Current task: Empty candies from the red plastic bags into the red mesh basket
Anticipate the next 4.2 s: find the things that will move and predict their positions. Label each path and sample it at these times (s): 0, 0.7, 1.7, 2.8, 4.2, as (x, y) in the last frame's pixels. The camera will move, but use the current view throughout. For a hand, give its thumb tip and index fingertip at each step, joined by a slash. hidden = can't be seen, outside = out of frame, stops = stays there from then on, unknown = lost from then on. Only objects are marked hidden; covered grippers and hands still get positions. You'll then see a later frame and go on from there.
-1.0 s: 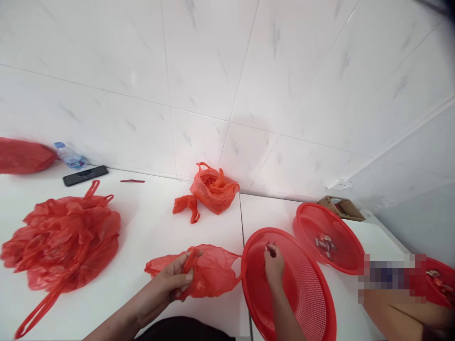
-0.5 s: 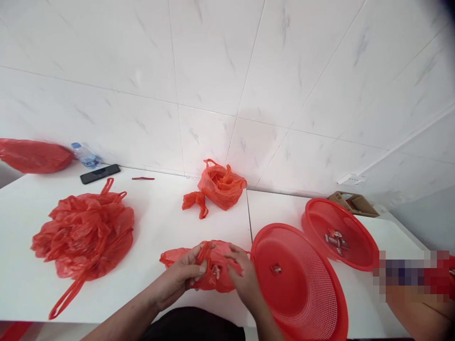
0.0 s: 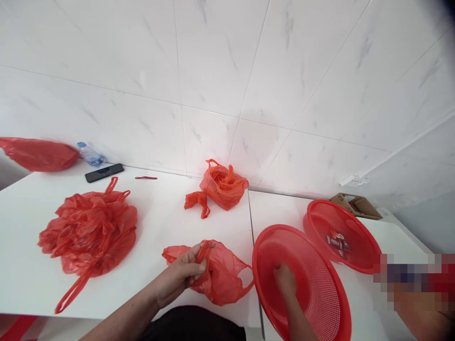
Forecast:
red plastic bag: (215, 272) (205, 271) (207, 267) (208, 281) (205, 288)
left hand: (205, 270)/(214, 247) (192, 264)/(201, 249) (183, 263)/(190, 253) (186, 280)/(202, 264) (198, 269)/(203, 271)
right hand: (278, 266)/(275, 267) (243, 259)/(243, 249) (246, 261)/(247, 266) (249, 252)/(242, 264) (211, 273)/(199, 281)

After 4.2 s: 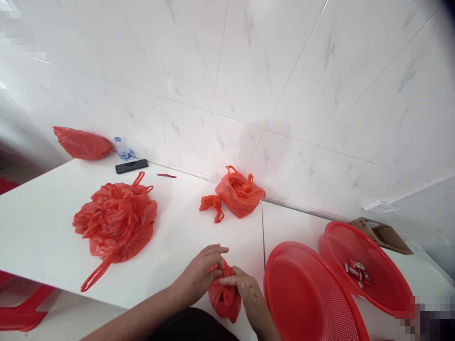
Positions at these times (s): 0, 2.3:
red plastic bag: (225, 294) (211, 284)
left hand: (217, 273)/(223, 276) (211, 297)/(216, 261)
right hand: (233, 279)/(220, 285) (217, 289)/(223, 266)

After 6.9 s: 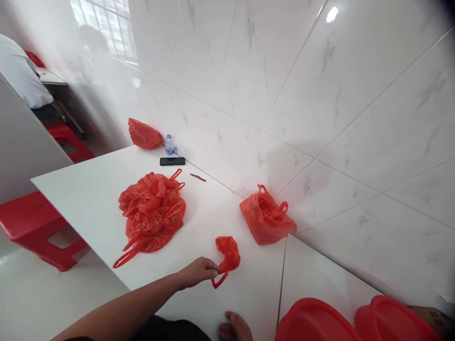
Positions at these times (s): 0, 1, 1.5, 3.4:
red plastic bag: (227, 254) (228, 277) (229, 270) (233, 294)
left hand: (217, 275)/(222, 277) (218, 275)/(224, 253) (215, 263)/(219, 263) (213, 266)/(217, 258)
right hand: (228, 309)/(226, 308) (239, 296)/(245, 305) (261, 292)/(260, 292) (241, 330)/(245, 306)

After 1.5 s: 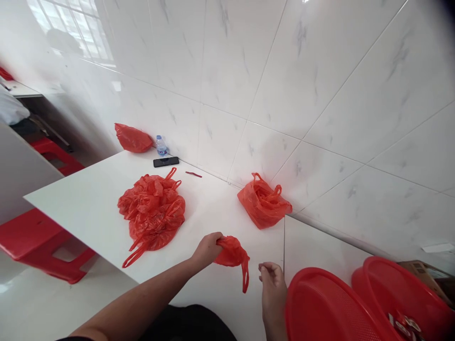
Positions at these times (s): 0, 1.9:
red plastic bag: (232, 253) (239, 273)
right hand: (263, 267)/(263, 267) (249, 302)/(251, 282)

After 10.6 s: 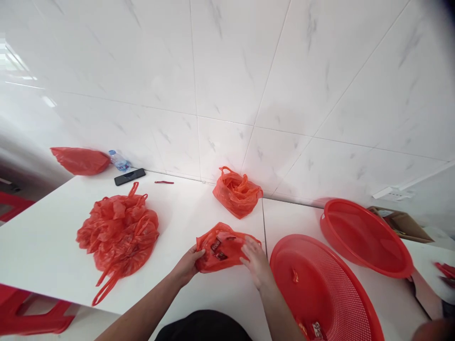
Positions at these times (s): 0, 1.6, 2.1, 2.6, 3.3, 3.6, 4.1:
red plastic bag: (224, 249) (221, 246) (218, 248) (219, 249) (226, 240) (229, 252) (226, 295)
orange wrapped candy: (294, 276) hidden (243, 228) hidden hidden hidden hidden
bunch of red wrapped candies: (313, 330) (219, 243) (219, 245) (220, 244) (218, 236) hidden hidden
right hand: (247, 243)/(247, 238) (368, 226)/(359, 221) (238, 240)/(239, 234) (246, 231)/(254, 229) (266, 228)/(267, 231) (264, 226)/(261, 232) (226, 250)/(230, 271)

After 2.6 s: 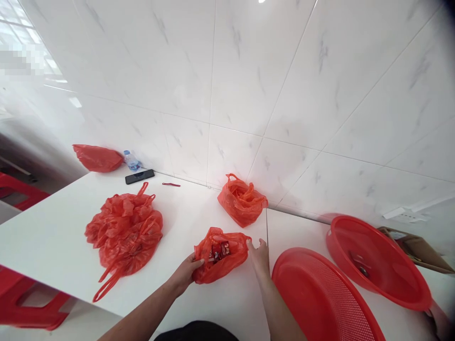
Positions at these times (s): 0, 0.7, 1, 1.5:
red plastic bag: (220, 256) (229, 247) (233, 259) (227, 304)
bunch of red wrapped candies: (221, 251) (222, 242) hidden hidden
right hand: (249, 240)/(257, 239) (270, 238)/(271, 242) (269, 236)/(265, 242) (230, 257)/(233, 279)

